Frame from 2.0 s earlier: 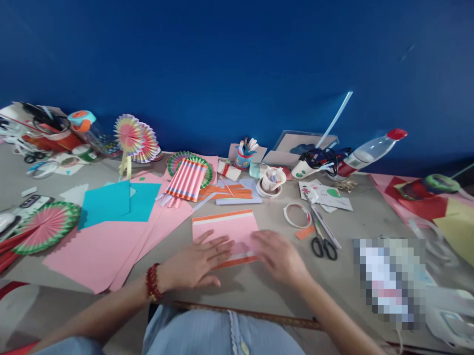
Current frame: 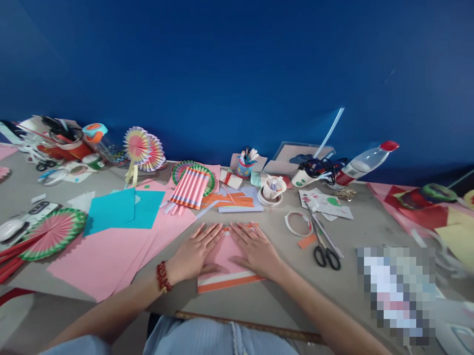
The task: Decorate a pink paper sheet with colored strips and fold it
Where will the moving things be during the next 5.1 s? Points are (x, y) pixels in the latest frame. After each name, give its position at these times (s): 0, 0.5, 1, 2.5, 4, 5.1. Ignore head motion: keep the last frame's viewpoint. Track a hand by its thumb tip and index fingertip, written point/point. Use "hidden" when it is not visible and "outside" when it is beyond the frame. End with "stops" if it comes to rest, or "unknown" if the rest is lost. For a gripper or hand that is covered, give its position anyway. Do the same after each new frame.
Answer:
pink paper sheet with orange borders: (230, 258) (231, 254) (230, 254) (249, 256) (247, 256) (251, 256)
white tape backing strip: (226, 234) (227, 231) (230, 231) (272, 235) (266, 230) (263, 226)
white tape backing strip: (230, 277) (231, 274) (225, 274) (249, 274) stops
left hand: (223, 269)/(227, 232) (205, 259)/(205, 231) (207, 274)/(207, 237) (221, 232)/(219, 236) stops
right hand: (232, 260)/(229, 230) (247, 255)/(249, 226) (238, 274)/(237, 241) (231, 226)/(228, 228) (226, 230)/(224, 232) (226, 233)/(226, 238)

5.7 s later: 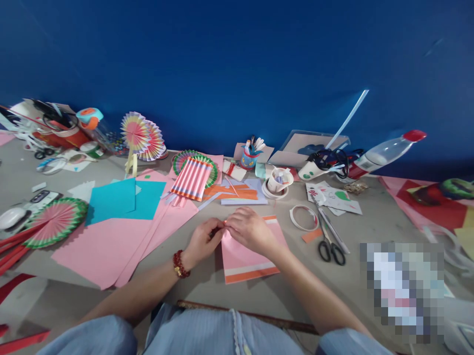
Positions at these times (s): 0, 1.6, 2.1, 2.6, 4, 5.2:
pink paper sheet with orange borders: (253, 250) (253, 249) (252, 235) (243, 232) (250, 243) (246, 247)
white tape backing strip: (268, 222) (268, 220) (276, 201) (365, 196) (305, 211) (305, 211)
white tape backing strip: (250, 268) (249, 266) (254, 254) (242, 253) (248, 257) (271, 273)
left hand: (223, 229)/(223, 233) (223, 230)/(223, 233) (215, 218)/(213, 224) (210, 212)/(207, 219) (214, 249)/(208, 260) (207, 261)/(208, 270)
right hand: (227, 227)/(229, 231) (232, 227)/(229, 230) (300, 194)/(299, 195) (370, 193)/(364, 191) (251, 222)/(238, 198) (215, 260)/(214, 263)

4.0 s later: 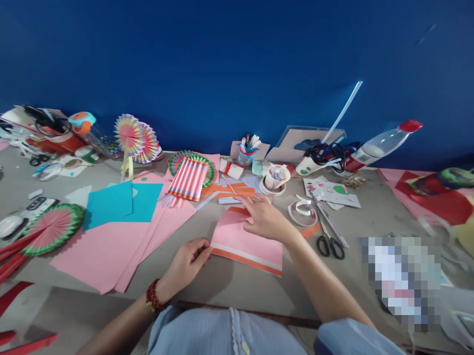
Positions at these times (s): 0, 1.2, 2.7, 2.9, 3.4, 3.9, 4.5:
pink paper sheet with orange borders: (248, 242) (244, 246) (244, 245) (244, 245) (230, 233) (224, 242) (225, 243)
white tape backing strip: (246, 255) (270, 271) (272, 272) (272, 272) (260, 231) (283, 215) (308, 197)
left hand: (212, 249)/(206, 260) (206, 261)/(207, 270) (207, 262)/(209, 272) (208, 263)/(208, 273) (190, 252)/(192, 263) (187, 263)/(186, 276) (180, 248)/(177, 253)
right hand: (249, 221)/(235, 197) (213, 260)/(212, 263) (217, 260)/(215, 265) (218, 260)/(216, 264) (283, 221)/(281, 224) unknown

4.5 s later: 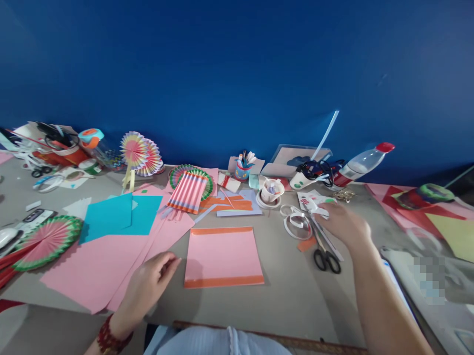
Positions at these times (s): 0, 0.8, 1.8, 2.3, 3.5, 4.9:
white tape backing strip: (296, 219) (297, 216) (270, 188) (268, 189) (265, 193) (269, 191)
white tape backing strip: (302, 210) (288, 207) (272, 190) (270, 191) (266, 196) (269, 196)
left hand: (178, 262)/(175, 267) (184, 252)/(184, 256) (184, 250)/(183, 255) (184, 249)/(183, 254) (187, 230)/(187, 234) (200, 209)/(199, 211)
right hand: (314, 212)/(317, 210) (298, 209)/(291, 201) (279, 182)/(276, 186) (274, 186)/(271, 186) (273, 193)/(272, 199) (253, 226)/(247, 227)

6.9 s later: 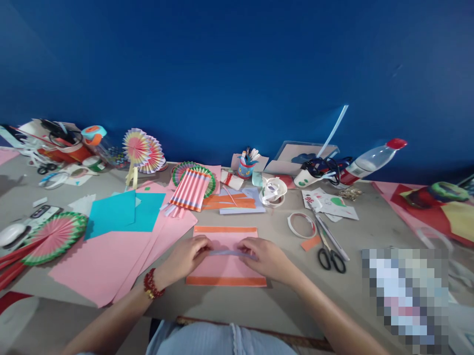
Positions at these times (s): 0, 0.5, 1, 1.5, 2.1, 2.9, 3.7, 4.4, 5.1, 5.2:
pink paper sheet with orange borders: (226, 257) (236, 263) (240, 266) stops
lavender paper strip: (227, 252) (228, 255) (231, 253) (226, 253) (226, 241) (223, 238) (223, 237) (224, 238) (232, 238) (232, 238)
left hand: (208, 250)/(214, 252) (216, 258)/(222, 256) (216, 255)/(222, 249) (213, 250)/(216, 246) (202, 250)/(207, 246) stops
right hand: (245, 257)/(237, 251) (243, 256)/(238, 259) (247, 252)/(242, 256) (235, 253)/(234, 257) (227, 240)/(231, 246) (224, 236)/(224, 243) (224, 236)/(224, 243) (224, 236)/(225, 242) (247, 238)/(245, 239) (249, 238)/(247, 238)

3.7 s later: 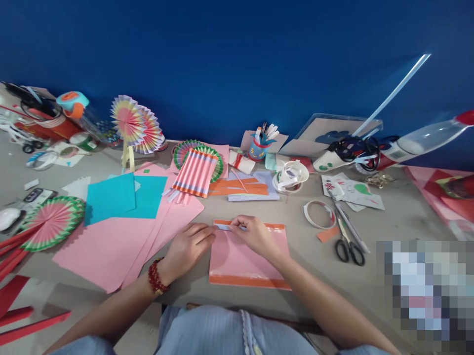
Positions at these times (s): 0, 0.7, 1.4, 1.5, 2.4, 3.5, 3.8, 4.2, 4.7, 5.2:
lavender paper strip: (233, 228) (234, 228) (242, 228) (242, 229) (243, 228) (243, 228) (244, 229) (244, 229) (245, 230) (249, 230)
left hand: (211, 242)/(216, 239) (210, 242)/(217, 238) (210, 241)/(217, 238) (210, 241)/(217, 238) (209, 241)/(217, 238) (209, 241)/(216, 239) (210, 241)/(217, 238) (209, 240)/(216, 237) (208, 241)/(215, 237) (223, 257)/(231, 242)
right hand: (234, 226)/(233, 232) (234, 226)/(234, 232) (259, 228)/(256, 229) (261, 228)/(258, 228) (265, 228)/(263, 227) (265, 228)/(266, 223) (273, 228)/(273, 223) (273, 230)/(267, 230) (273, 227)/(268, 229) (260, 196)/(254, 195)

